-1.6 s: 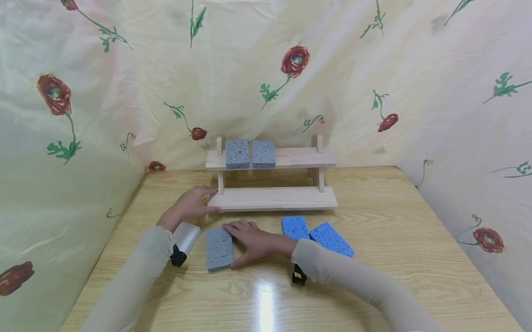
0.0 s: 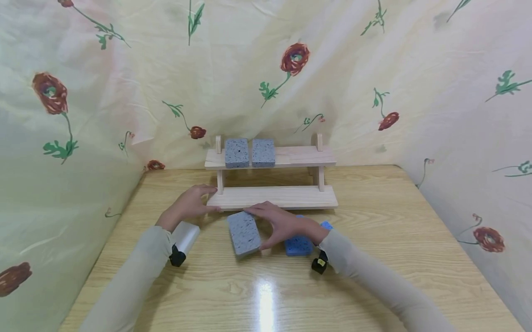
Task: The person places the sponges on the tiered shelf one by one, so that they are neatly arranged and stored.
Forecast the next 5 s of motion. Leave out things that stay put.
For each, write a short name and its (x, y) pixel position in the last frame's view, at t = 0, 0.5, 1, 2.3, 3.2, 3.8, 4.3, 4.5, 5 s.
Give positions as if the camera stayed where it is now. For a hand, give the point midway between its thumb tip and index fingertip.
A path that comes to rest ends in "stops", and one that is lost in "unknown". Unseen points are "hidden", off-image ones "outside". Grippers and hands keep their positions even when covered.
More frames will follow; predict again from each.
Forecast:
gray speckled sponge: (244, 232) (253, 226) (264, 219) (284, 200) (291, 186) (294, 174) (296, 167) (296, 163) (295, 155)
right hand: (260, 229) (269, 222) (279, 215) (300, 198) (307, 184) (311, 173) (313, 165) (313, 161) (313, 154)

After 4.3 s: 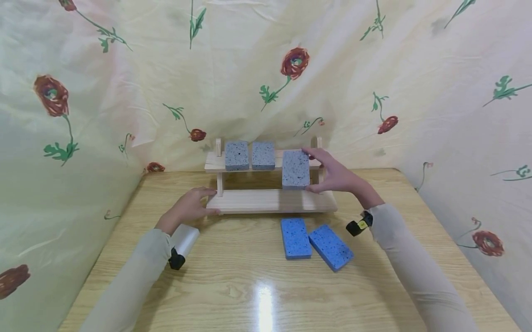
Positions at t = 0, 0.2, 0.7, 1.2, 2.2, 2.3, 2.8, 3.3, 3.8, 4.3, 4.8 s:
gray speckled sponge: (296, 170) (296, 166) (295, 158) (295, 155) stops
right hand: (313, 167) (313, 164) (312, 156) (313, 153) (310, 150) stops

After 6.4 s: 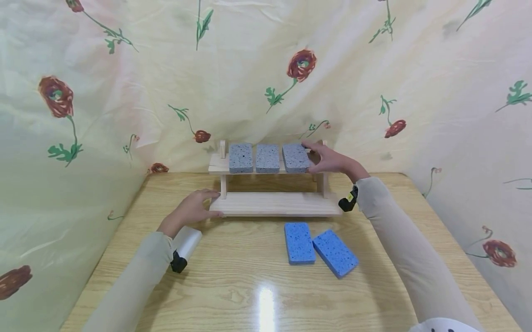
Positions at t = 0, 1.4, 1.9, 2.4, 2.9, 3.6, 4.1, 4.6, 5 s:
right hand: (313, 156) (311, 161) (314, 170) (315, 183) (317, 196) (312, 229) (312, 236) (313, 240) (313, 241)

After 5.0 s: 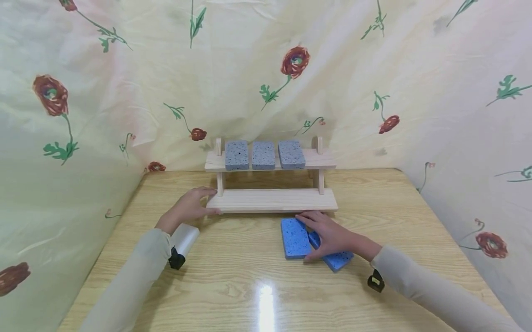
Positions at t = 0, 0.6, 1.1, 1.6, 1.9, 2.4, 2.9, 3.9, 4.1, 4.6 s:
blue speckled sponge: (295, 238) (296, 238) (294, 242) (293, 243) (292, 245) (290, 248) (288, 247) (284, 242) (281, 239) (276, 233)
right hand: (308, 237) (308, 237) (307, 241) (306, 241) (305, 243) (303, 244) (302, 243) (297, 238) (294, 235) (290, 230)

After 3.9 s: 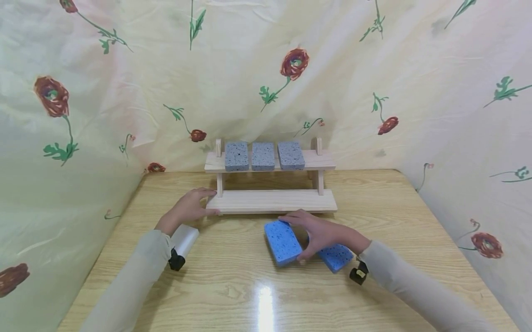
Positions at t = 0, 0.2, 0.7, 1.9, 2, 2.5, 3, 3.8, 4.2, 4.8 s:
blue speckled sponge: (283, 243) (281, 240) (276, 233) (262, 215) (262, 214) (259, 210) (256, 206) (248, 203) (246, 201) (242, 199)
right hand: (297, 239) (294, 236) (290, 231) (276, 212) (276, 211) (273, 208) (270, 205) (262, 202) (259, 200) (256, 198)

